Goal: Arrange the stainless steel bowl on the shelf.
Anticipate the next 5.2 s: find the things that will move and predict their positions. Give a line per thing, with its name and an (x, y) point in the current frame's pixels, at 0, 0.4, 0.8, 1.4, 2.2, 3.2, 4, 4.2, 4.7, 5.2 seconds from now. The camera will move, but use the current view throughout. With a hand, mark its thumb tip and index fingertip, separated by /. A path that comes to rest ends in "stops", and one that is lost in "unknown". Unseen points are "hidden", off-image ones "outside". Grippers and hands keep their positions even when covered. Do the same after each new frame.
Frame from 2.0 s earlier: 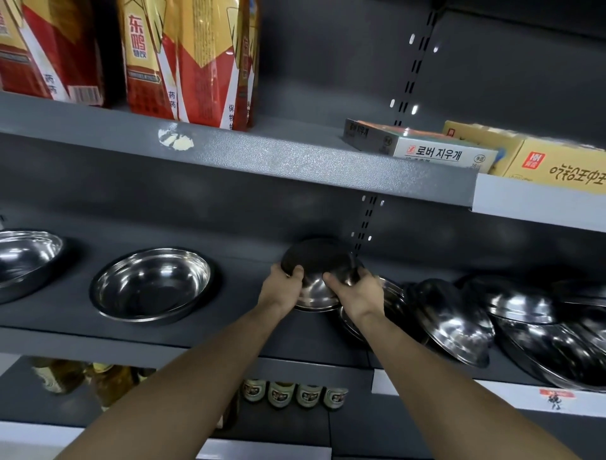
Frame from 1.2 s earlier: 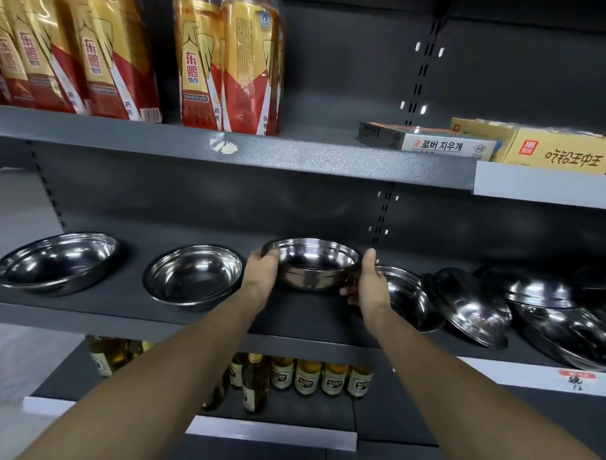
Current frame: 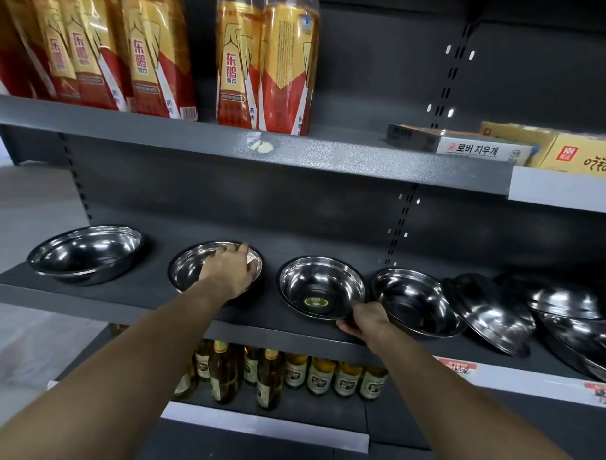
shiny steel bowl: (490, 312) (490, 312) (490, 312) (492, 309) (497, 310) (497, 251) (467, 283) (452, 274) (368, 264) (333, 284)
left hand: (254, 259)/(243, 241) (297, 252)/(288, 241) (357, 265)/(351, 254) (436, 290)/(421, 281) (500, 309)/(462, 284) (442, 228)/(419, 240) (409, 267)/(388, 264) (359, 255)/(344, 252) (275, 280)/(260, 266) (263, 286)/(249, 265)
right hand: (349, 302)/(343, 308) (367, 296)/(359, 315) (424, 310)/(412, 327) (511, 333)/(503, 350) (527, 315)/(518, 343) (507, 297)/(540, 265) (493, 300)/(488, 297) (475, 288)/(476, 291) (392, 271)/(389, 275) (359, 284)/(355, 288)

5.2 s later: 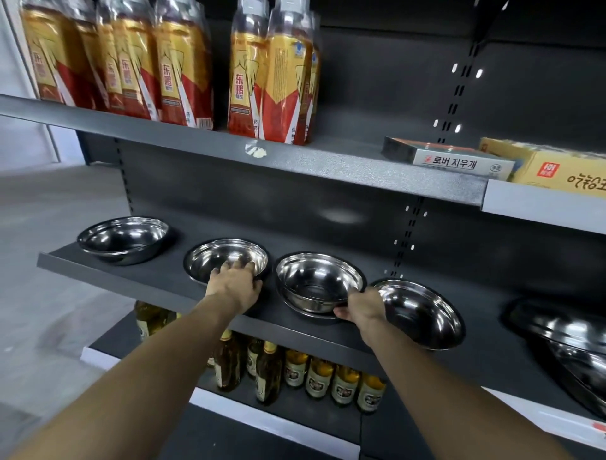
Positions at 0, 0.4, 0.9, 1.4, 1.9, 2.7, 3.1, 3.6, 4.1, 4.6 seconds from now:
shiny steel bowl: (319, 282) (317, 286) (324, 296) (324, 296) (324, 296) (324, 296) (324, 296) hidden hidden hidden
shiny steel bowl: (417, 313) (417, 313) (417, 313) (417, 313) (420, 306) (337, 276) (327, 283) (318, 289) stops
left hand: (260, 279)/(251, 260) (272, 279)/(262, 265) (354, 286)/(347, 271) (399, 314)/(394, 289) (363, 292)/(358, 275) (300, 269)/(295, 247) (295, 274)/(291, 253) (315, 281)/(314, 262) (397, 308)/(391, 293) (497, 338)/(480, 317)
right hand: (352, 288)/(349, 292) (351, 291)/(353, 298) (409, 303)/(409, 302) (442, 333)/(452, 340) (452, 330)/(451, 327) (366, 293)/(368, 286) (353, 296)/(356, 290) (367, 309)/(366, 300) (457, 343)/(454, 335) (574, 354)/(572, 349)

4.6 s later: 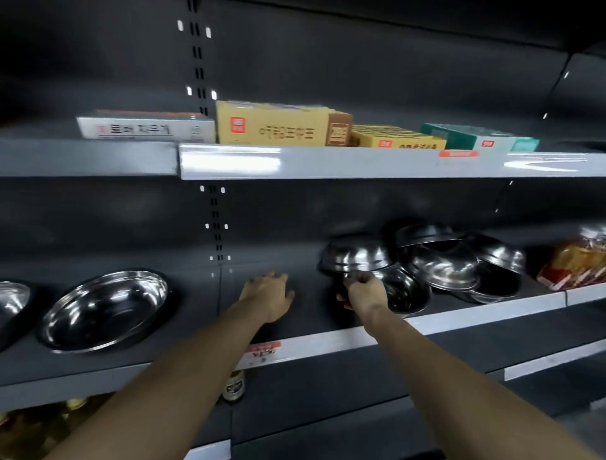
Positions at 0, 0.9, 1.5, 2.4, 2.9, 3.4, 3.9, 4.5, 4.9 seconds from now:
steel bowl with green sticker: (356, 254) (357, 254) (351, 252) (311, 272) (281, 275) (254, 286) (245, 287) stops
left hand: (293, 290)/(284, 275) (339, 250)/(323, 252) (330, 239)/(318, 253) (255, 250)/(246, 257) (234, 274)/(224, 266) (181, 314)/(170, 293) (210, 297)/(199, 282) (346, 279)/(332, 262) (361, 272)/(347, 263)
right hand: (348, 280)/(346, 277) (374, 246)/(380, 251) (365, 247)/(373, 252) (369, 245)/(350, 254) (322, 279)/(315, 279) (291, 297)/(288, 289) (296, 276)/(300, 280) (414, 273)/(420, 270) (432, 270)/(436, 268)

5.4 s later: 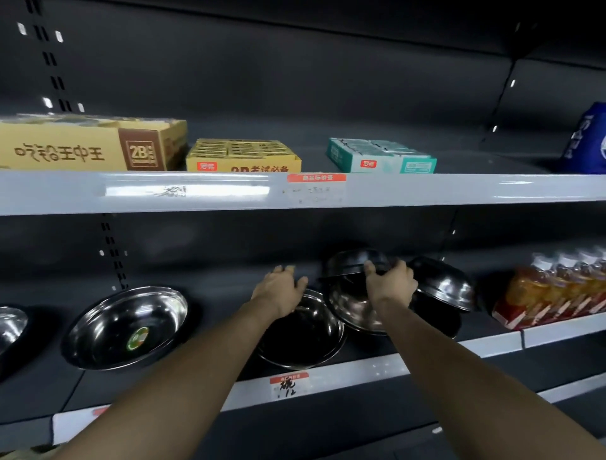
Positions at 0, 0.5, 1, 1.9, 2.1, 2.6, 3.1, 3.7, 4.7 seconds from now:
shiny steel bowl: (356, 263) (359, 260) (347, 249) (198, 263) (181, 291) (201, 282) (154, 295) (127, 317) (125, 327)
left hand: (306, 276)/(292, 264) (348, 260)/(327, 261) (331, 248)/(321, 244) (125, 265)/(175, 273) (101, 273)/(151, 280) (136, 295)/(147, 297) (20, 331)/(14, 327) (10, 353)/(5, 332) (230, 309)/(225, 289)
right hand: (369, 261)/(396, 264) (365, 259)/(392, 261) (354, 248)/(382, 249) (234, 304)/(238, 268) (237, 282)/(233, 274) (235, 293)/(241, 286) (183, 308)/(193, 298) (160, 328)/(166, 317) (316, 315)/(312, 309)

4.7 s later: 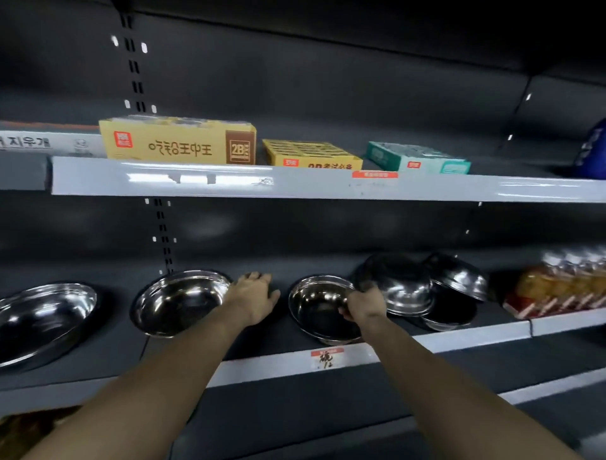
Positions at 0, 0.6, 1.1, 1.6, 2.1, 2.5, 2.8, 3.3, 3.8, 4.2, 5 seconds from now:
shiny steel bowl: (397, 285) (398, 283) (399, 282) (377, 267) (378, 278) (380, 281) (369, 276) (285, 267) (211, 278) (192, 292) (190, 304)
left hand: (278, 290)/(270, 273) (370, 290)/(356, 276) (391, 276)/(367, 271) (359, 257)/(337, 249) (331, 243)/(334, 253) (340, 265)/(322, 257) (290, 276)/(275, 258) (202, 281)/(186, 266) (115, 304)/(99, 289) (108, 312)/(91, 293) (174, 293)/(164, 280)
right hand: (353, 298)/(348, 293) (425, 287)/(435, 292) (414, 280)/(417, 286) (391, 275)/(407, 268) (444, 274)/(417, 279) (424, 298)/(415, 296) (405, 298)/(401, 291) (317, 282)/(315, 278) (240, 290)/(237, 286) (218, 298)/(217, 295) (228, 304)/(230, 309)

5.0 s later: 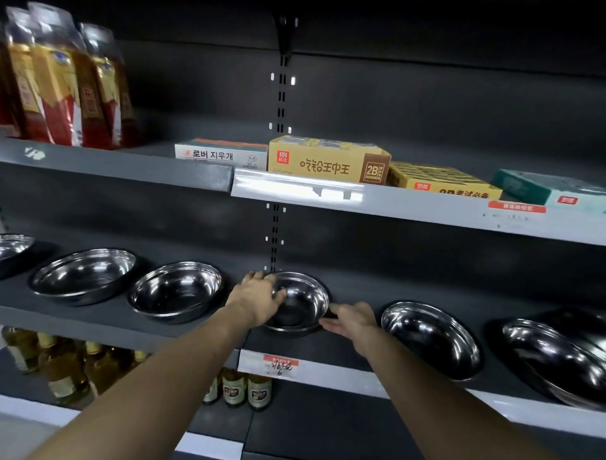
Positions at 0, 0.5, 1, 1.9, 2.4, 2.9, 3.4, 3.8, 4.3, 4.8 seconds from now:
shiny steel bowl: (580, 329) (580, 329) (580, 329) (580, 329) (580, 329) (580, 329) (598, 340) (597, 338) (577, 306) (546, 319)
left hand: (285, 289)/(275, 275) (366, 303)/(353, 289) (405, 319)/(390, 305) (482, 334)/(467, 315) (493, 333)/(479, 314) (541, 333)/(521, 322) (594, 339)/(553, 312) (600, 330)/(555, 315) (548, 293)/(533, 298) (504, 283)/(522, 304)
right hand: (327, 309)/(327, 315) (442, 318)/(444, 313) (468, 366)/(463, 373) (558, 385)/(554, 393) (591, 393)/(578, 407) outside outside outside outside outside

